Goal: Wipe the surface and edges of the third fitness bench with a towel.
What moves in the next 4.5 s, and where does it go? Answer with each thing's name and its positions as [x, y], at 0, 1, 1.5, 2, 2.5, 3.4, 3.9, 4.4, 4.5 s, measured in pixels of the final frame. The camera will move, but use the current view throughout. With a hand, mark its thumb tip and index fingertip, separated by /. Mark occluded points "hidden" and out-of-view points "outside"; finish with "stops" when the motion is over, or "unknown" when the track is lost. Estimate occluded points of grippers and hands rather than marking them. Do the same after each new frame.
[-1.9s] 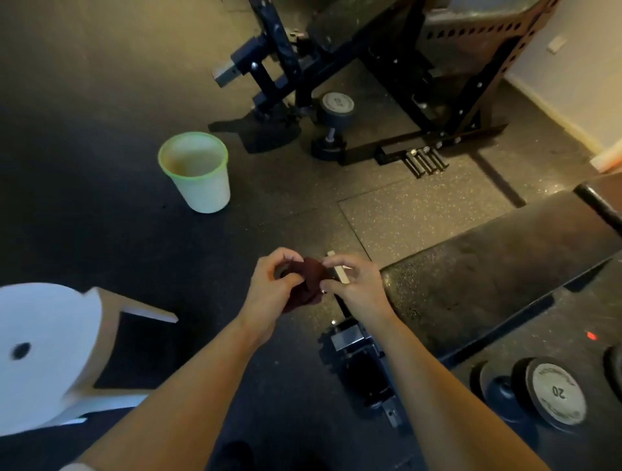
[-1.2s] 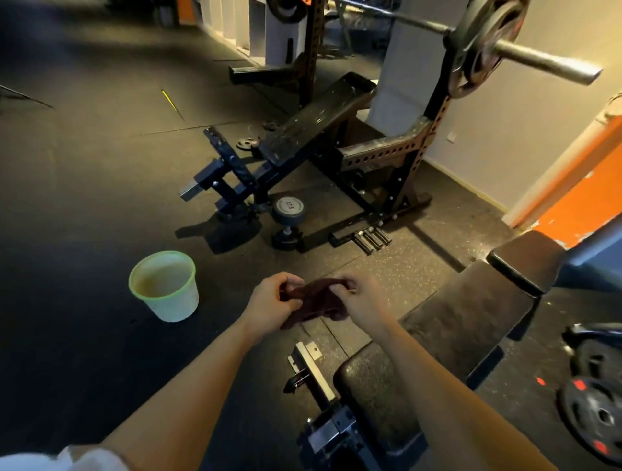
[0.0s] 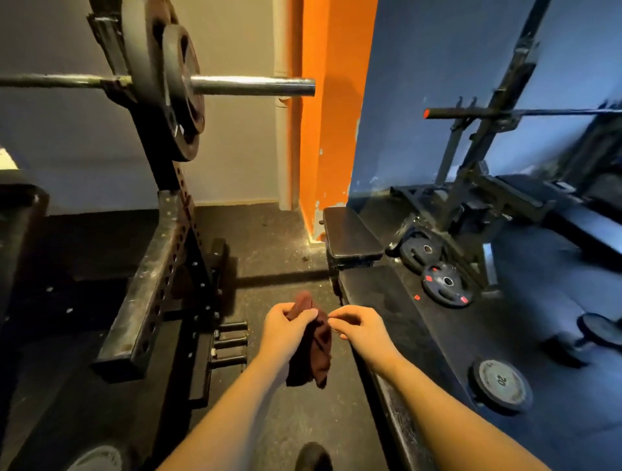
dark red towel: [311, 342] [330, 287] [336, 290] [338, 292] [338, 293] [338, 281] [340, 294] stops
left hand: [315, 309]/[308, 310] [332, 282]/[331, 276] [341, 294]/[340, 288] [340, 293]/[339, 289] [339, 290]/[338, 284] [338, 282]/[339, 272] [340, 289]/[340, 282] stops
right hand: [327, 323]/[323, 322] [345, 283]/[346, 278] stops

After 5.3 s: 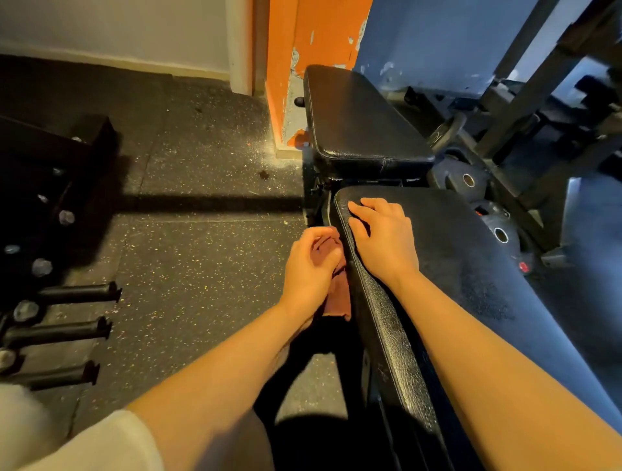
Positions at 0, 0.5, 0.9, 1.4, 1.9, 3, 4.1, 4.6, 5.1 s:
dark red towel: [333, 272] [334, 266] [341, 324] [338, 336] [341, 290] [328, 274] [349, 322] [360, 355] [346, 328]
left hand: [337, 252]/[337, 232] [330, 244]/[339, 235] [350, 300]/[350, 284] [351, 311]/[355, 296] [342, 265]/[330, 246] [331, 249]/[323, 241] [349, 315]/[345, 301] [361, 358]/[355, 335] [354, 323]/[338, 307]
right hand: [354, 215]/[351, 201] [394, 269]/[390, 257] [418, 310]/[415, 296] [419, 310]/[416, 294] [419, 310]/[416, 293] [419, 308]/[418, 293] [430, 381]/[435, 350] [437, 394]/[437, 360] [437, 397]/[437, 361]

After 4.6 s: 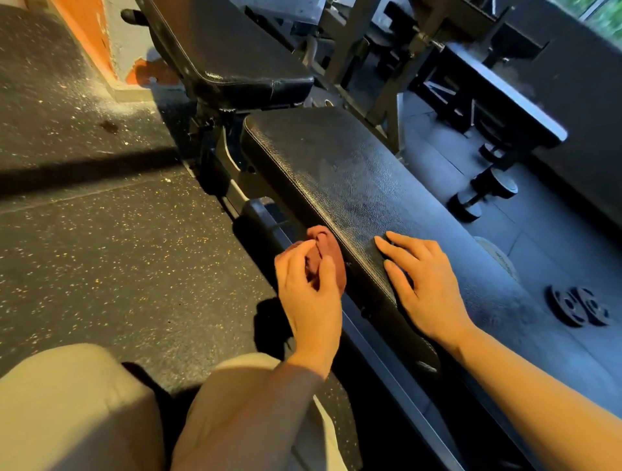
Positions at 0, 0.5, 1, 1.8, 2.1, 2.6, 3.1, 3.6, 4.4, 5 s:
dark red towel: [327, 256] [308, 239] [319, 256] [376, 325] [333, 268] [378, 319] [383, 322] [444, 425] [415, 372] [449, 393]
left hand: [327, 258]/[318, 242] [313, 232]/[295, 224] [327, 246]/[309, 248] [369, 299]/[354, 292] [330, 248]/[320, 244] [379, 316]/[373, 295] [378, 318]/[375, 300] [448, 413]/[439, 394] [412, 364]/[409, 356] [455, 385]/[451, 377]
right hand: [388, 258]/[378, 238] [389, 260]/[378, 239] [389, 260]/[378, 239] [389, 260]/[377, 240] [387, 257]/[376, 239] [440, 319]/[426, 293] [438, 312]/[423, 291] [440, 314]/[423, 289] [510, 385]/[503, 361] [506, 389]/[497, 357]

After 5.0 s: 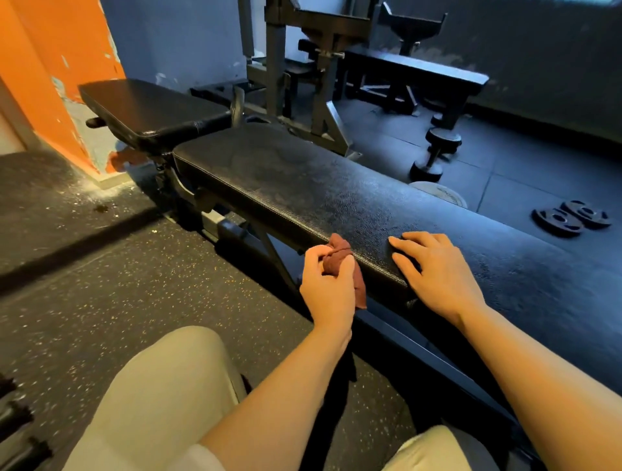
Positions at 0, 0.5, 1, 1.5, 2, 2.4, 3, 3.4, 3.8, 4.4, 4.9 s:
dark red towel: [344, 265] [336, 267] [335, 268] [328, 257] [336, 263] [318, 266] [341, 275] [374, 300] [434, 341] [388, 305] [389, 311]
left hand: [347, 258]/[339, 252] [333, 261]/[330, 256] [335, 265]/[333, 257] [328, 261]/[315, 252] [333, 261]/[318, 242] [319, 263]/[299, 250] [342, 265]/[326, 253] [374, 291]/[357, 284] [424, 321]/[404, 313] [387, 295]/[365, 287] [380, 294]/[369, 294]
right hand: [396, 253]/[390, 237] [396, 252]/[391, 238] [396, 252]/[391, 239] [396, 251]/[390, 236] [395, 251]/[389, 237] [395, 252]/[389, 237] [395, 250]/[389, 234] [452, 280]/[441, 263] stops

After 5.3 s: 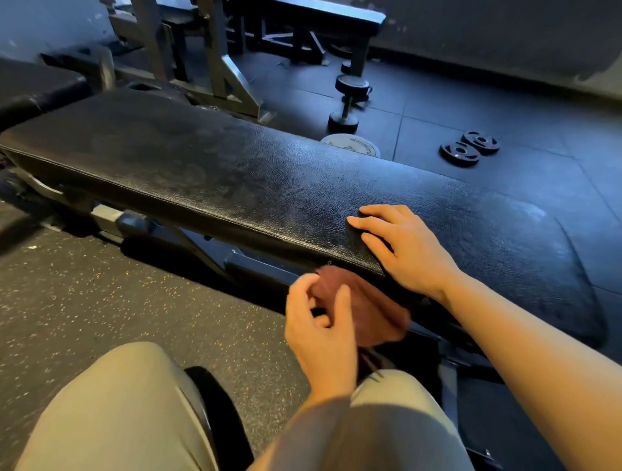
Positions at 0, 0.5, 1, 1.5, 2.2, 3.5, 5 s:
dark red towel: [360, 306] [314, 281] [291, 267] [281, 261] [312, 277] [384, 328] [467, 321]
left hand: [344, 289]/[324, 277] [310, 269]/[291, 258] [303, 260]/[267, 254] [296, 261]/[270, 251] [339, 284]/[317, 263] [359, 300]/[375, 285] [317, 292]/[347, 242]
right hand: [363, 233]/[350, 221] [365, 233]/[350, 219] [364, 234]/[350, 220] [363, 233]/[350, 219] [364, 234]/[351, 217] [387, 322]/[399, 282] [454, 333]/[445, 319]

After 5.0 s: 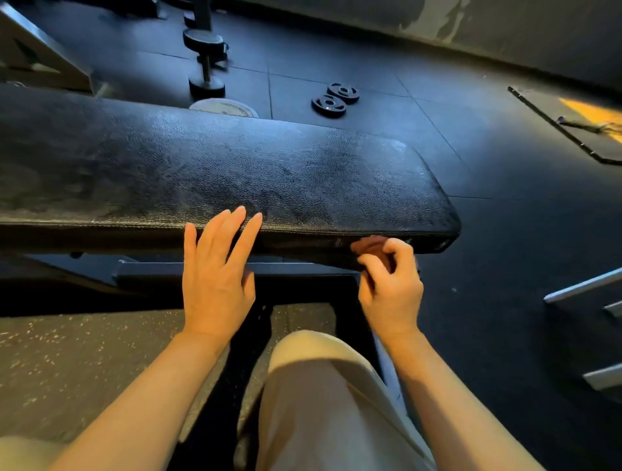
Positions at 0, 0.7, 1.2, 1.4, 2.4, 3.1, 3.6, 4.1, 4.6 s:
dark red towel: [372, 250] [299, 238] [297, 237] [328, 246] [297, 274] [323, 262] [328, 262] [369, 254] [399, 253]
left hand: [236, 271]/[251, 212] [241, 267]/[252, 211] [243, 267]/[254, 210] [238, 266]/[252, 210] [238, 268]/[252, 211] [233, 273]/[254, 212] [229, 278]/[255, 214] [326, 245]/[346, 208] [329, 267]/[348, 216]
right hand: [365, 263]/[356, 254] [293, 254]/[284, 251] [295, 254]/[286, 252] [320, 253]/[311, 254] [290, 274]/[302, 252] [319, 257]/[343, 237] [320, 262]/[343, 240] [352, 253]/[383, 240] [394, 249]/[415, 236]

